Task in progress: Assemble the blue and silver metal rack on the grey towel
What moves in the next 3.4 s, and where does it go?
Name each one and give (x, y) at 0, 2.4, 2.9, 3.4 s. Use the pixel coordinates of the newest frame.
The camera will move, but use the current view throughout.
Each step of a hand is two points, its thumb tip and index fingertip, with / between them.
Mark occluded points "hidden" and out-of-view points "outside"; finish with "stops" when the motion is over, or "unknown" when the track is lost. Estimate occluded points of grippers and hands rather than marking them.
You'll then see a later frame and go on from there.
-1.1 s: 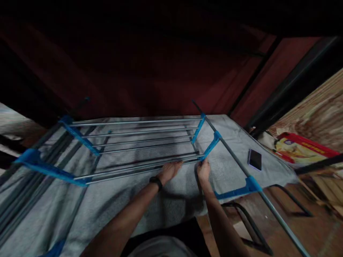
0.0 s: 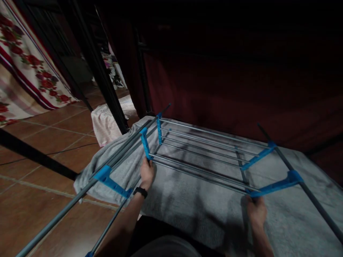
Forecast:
blue and silver metal rack: (197, 163) (202, 157) (201, 158) (204, 162)
left hand: (151, 162)/(150, 158) (159, 152)/(153, 145) (160, 150)/(155, 147) (160, 157)/(153, 152)
right hand: (249, 198)/(251, 196) (259, 197)/(267, 190) (256, 193)/(267, 188) (244, 202)/(253, 196)

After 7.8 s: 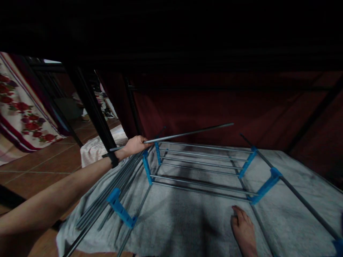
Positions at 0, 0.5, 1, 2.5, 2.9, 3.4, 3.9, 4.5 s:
silver metal rod: (174, 136) (220, 135) (200, 177) (197, 171) (197, 169) (200, 167) stops
left hand: (153, 145)/(147, 150) (197, 138)/(193, 139) (179, 176)/(176, 180) (183, 168)/(180, 171) (185, 165)/(181, 167) (187, 163)/(185, 166) stops
right hand: (236, 219)/(233, 208) (237, 219)/(232, 207) (241, 201)/(241, 194) (252, 175)/(253, 176) (252, 175)/(253, 177) (244, 183)/(243, 179) (239, 184)/(238, 180) (246, 190)/(245, 186)

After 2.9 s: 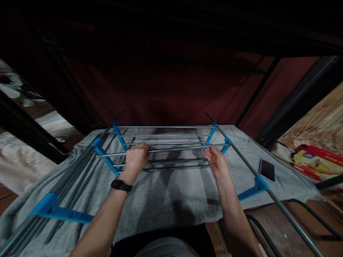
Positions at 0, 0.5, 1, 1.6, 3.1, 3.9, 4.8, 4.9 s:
left hand: (152, 148)/(148, 152) (154, 147)/(154, 149) (154, 146)/(155, 147) (153, 146)/(153, 147) (167, 148)/(165, 148) (167, 153)/(164, 154) (167, 156)/(165, 158) (167, 156)/(164, 157)
right hand: (212, 147)/(213, 149) (206, 155)/(205, 152) (202, 156)/(202, 153) (207, 160)/(207, 157) (218, 145)/(218, 144) (214, 150)/(215, 151) (211, 152)/(212, 153) (211, 152)/(212, 153)

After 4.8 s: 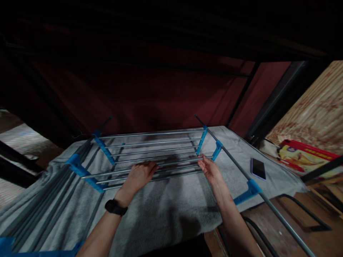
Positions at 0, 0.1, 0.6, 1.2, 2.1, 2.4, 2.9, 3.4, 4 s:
blue and silver metal rack: (159, 160) (159, 160) (159, 160) (159, 160) (159, 160) (155, 165) stops
silver metal rod: (156, 166) (156, 167) (156, 166) (156, 166) (161, 169) (164, 167) (163, 168) (160, 169) (163, 171)
left hand: (157, 167)/(155, 168) (157, 166)/(154, 168) (157, 166)/(154, 168) (158, 168)/(155, 170) (83, 187)/(91, 186) (67, 176)/(93, 173) (69, 171)/(88, 175) (71, 170)/(87, 177) (69, 170)/(85, 175)
right hand: (203, 157)/(204, 158) (202, 157)/(204, 158) (203, 158)/(204, 157) (202, 166)/(202, 165) (184, 168)/(182, 164) (184, 168)/(182, 164) (184, 168)/(181, 163) (157, 173)/(154, 169) (160, 174)/(158, 170)

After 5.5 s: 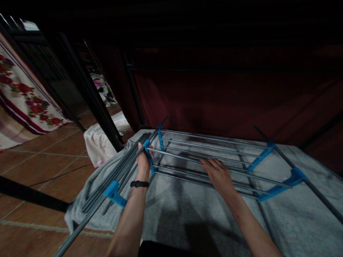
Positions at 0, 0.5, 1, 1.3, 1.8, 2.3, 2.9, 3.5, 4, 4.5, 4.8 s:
silver metal rod: (205, 163) (208, 165) (211, 159) (208, 157) (208, 156) (207, 157) (204, 156) (205, 157) (200, 158) stops
left hand: (139, 143)/(150, 148) (139, 143)/(148, 149) (139, 142)/(147, 148) (139, 144)/(146, 149) (138, 145)/(148, 149) (164, 169)/(161, 162) (211, 166)/(217, 158) (249, 171)/(251, 164) (267, 174)/(267, 174) (263, 172)/(266, 172) (263, 171)/(265, 172)
right hand: (205, 167)/(200, 161) (204, 166)/(200, 162) (205, 161)/(203, 161) (204, 157)/(201, 158) (203, 157)/(199, 156) (203, 161)/(198, 152) (298, 128)/(289, 126) (300, 160)/(289, 166) (292, 165)/(287, 168) (289, 166)/(280, 163) (288, 164)/(280, 163)

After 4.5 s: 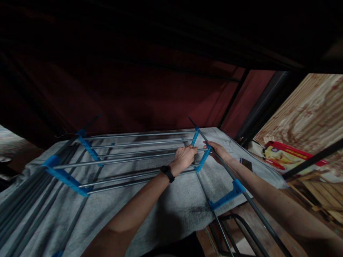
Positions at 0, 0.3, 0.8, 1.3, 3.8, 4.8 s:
left hand: (195, 153)/(197, 152) (195, 152)/(197, 152) (195, 153)/(196, 153) (194, 155)/(196, 155) (55, 175)/(57, 172) (56, 173)/(57, 172)

